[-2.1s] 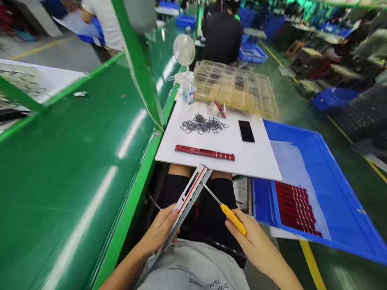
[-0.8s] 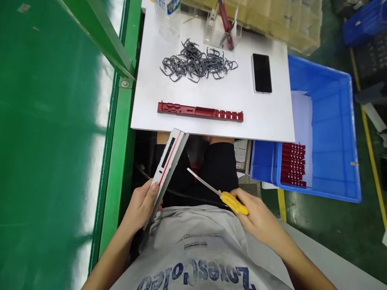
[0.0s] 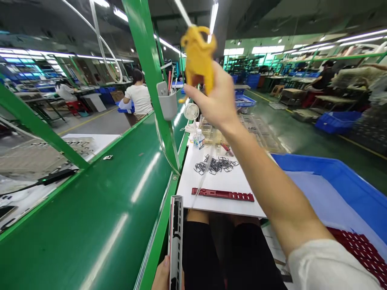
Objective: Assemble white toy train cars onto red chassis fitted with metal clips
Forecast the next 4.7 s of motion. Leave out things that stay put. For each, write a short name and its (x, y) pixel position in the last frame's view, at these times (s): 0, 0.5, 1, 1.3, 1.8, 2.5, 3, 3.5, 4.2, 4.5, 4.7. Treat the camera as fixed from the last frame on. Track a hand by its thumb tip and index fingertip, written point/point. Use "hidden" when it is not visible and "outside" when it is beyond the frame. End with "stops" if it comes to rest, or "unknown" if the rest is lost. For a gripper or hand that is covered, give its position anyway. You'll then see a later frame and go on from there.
white toy train car with red stripe: (194, 254) (193, 252) (271, 265) (274, 267) (269, 235) (248, 197) (245, 197) (243, 197) (228, 197) stops
yellow air blow gun: (199, 58) (175, 92) hidden hidden hidden hidden hidden hidden hidden hidden hidden
red train chassis: (223, 194) (223, 194) (223, 194) (230, 196) (248, 201) (248, 201) (248, 201) (245, 201) (241, 202) (239, 202) hidden
right hand: (180, 82)/(191, 79) (199, 198)/(200, 178) (308, 274)/(311, 264) (320, 281)/(323, 268) (305, 249)/(302, 231) (281, 205)/(272, 194) (279, 204)/(271, 195) (276, 207)/(269, 196) (262, 210)/(260, 200) stops

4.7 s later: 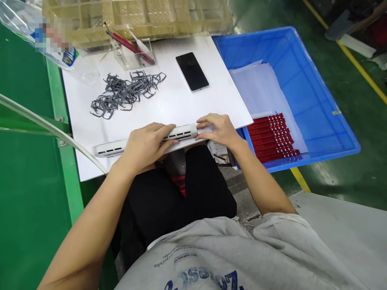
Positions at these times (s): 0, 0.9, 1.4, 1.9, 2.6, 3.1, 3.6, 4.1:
white toy train car with red stripe: (146, 140) (147, 140) (143, 140) (143, 141) (143, 141) (142, 143) (146, 145) (171, 148)
left hand: (175, 138)/(174, 127) (178, 139)/(175, 131) (180, 139)/(175, 133) (180, 138)/(175, 134) (195, 136)/(189, 131) (199, 138)/(195, 133) (197, 139)/(196, 127) (174, 164)/(165, 136)
right hand: (193, 140)/(194, 126) (194, 139)/(190, 123) (193, 137)/(191, 126) (193, 137)/(192, 127) (193, 137)/(192, 127) (193, 136)/(193, 129) (195, 143)/(191, 118) (211, 137)/(203, 133)

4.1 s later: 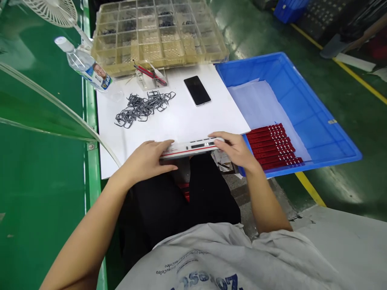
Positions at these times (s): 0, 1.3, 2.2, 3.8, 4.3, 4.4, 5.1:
white toy train car with red stripe: (178, 151) (165, 210) (137, 223) hidden (147, 204) (143, 206) (113, 217)
dark U-shaped clip: hidden hidden hidden hidden (148, 127) (153, 129) (170, 127)
left hand: (181, 165)/(174, 142) (138, 226)/(129, 209) (153, 243)/(151, 201) unknown
right hand: (212, 142)/(206, 139) (192, 216)/(193, 186) (171, 230)/(163, 210) (145, 128)/(144, 127) (150, 129)/(150, 132) (154, 129)/(154, 133) (174, 129)/(174, 131)

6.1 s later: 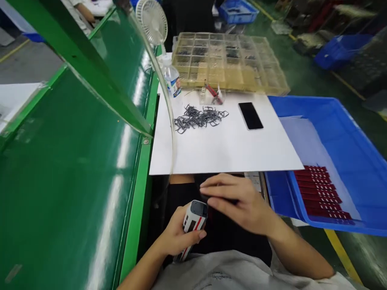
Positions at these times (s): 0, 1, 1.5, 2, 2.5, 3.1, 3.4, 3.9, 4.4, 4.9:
white toy train car with red stripe: (192, 230) (207, 225) (225, 232) (216, 240) (154, 249) (184, 210) (190, 214) (196, 216) (200, 225) (208, 233)
dark U-shaped clip: hidden hidden hidden hidden hidden hidden (213, 141) (213, 136) (211, 193) hidden
left hand: (206, 235)/(201, 226) (225, 234)/(218, 230) (243, 237)/(238, 229) (234, 262)/(228, 221) (126, 257)/(143, 238) (189, 236)/(195, 213) (197, 227)/(199, 216) (204, 220)/(199, 221) (215, 234)/(210, 226) (226, 249)/(220, 241)
right hand: (209, 192)/(200, 187) (236, 225)/(221, 210) (253, 230)/(254, 211) (255, 235)/(252, 205) (196, 194)/(192, 185) (189, 121)/(187, 125) (216, 135)/(215, 137) (211, 133)/(208, 131) (217, 204)/(207, 198) (238, 225)/(228, 211)

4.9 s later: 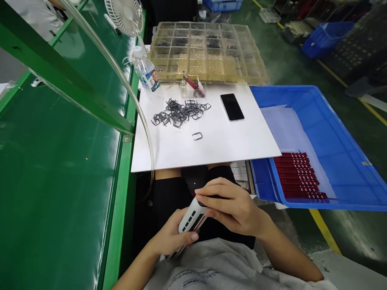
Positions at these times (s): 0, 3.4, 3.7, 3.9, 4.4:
white toy train car with red stripe: (190, 222) hidden (97, 18) stops
red train chassis: hidden (340, 127) (222, 154) (204, 155) (192, 150)
right hand: (206, 210)/(193, 198) (359, 144)/(348, 143) (236, 151)/(230, 157) (209, 150)/(206, 154) (198, 108)/(206, 115)

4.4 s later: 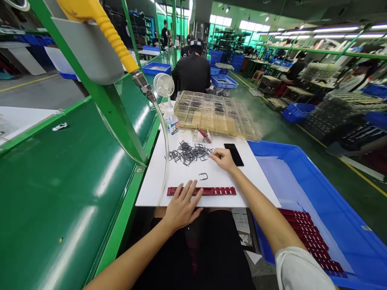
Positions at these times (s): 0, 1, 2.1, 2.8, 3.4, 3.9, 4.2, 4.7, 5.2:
dark U-shaped clip: (203, 176) (203, 176) (204, 164) stops
right hand: (208, 154)/(213, 160) (202, 162)/(203, 162) (203, 166)/(202, 163) stops

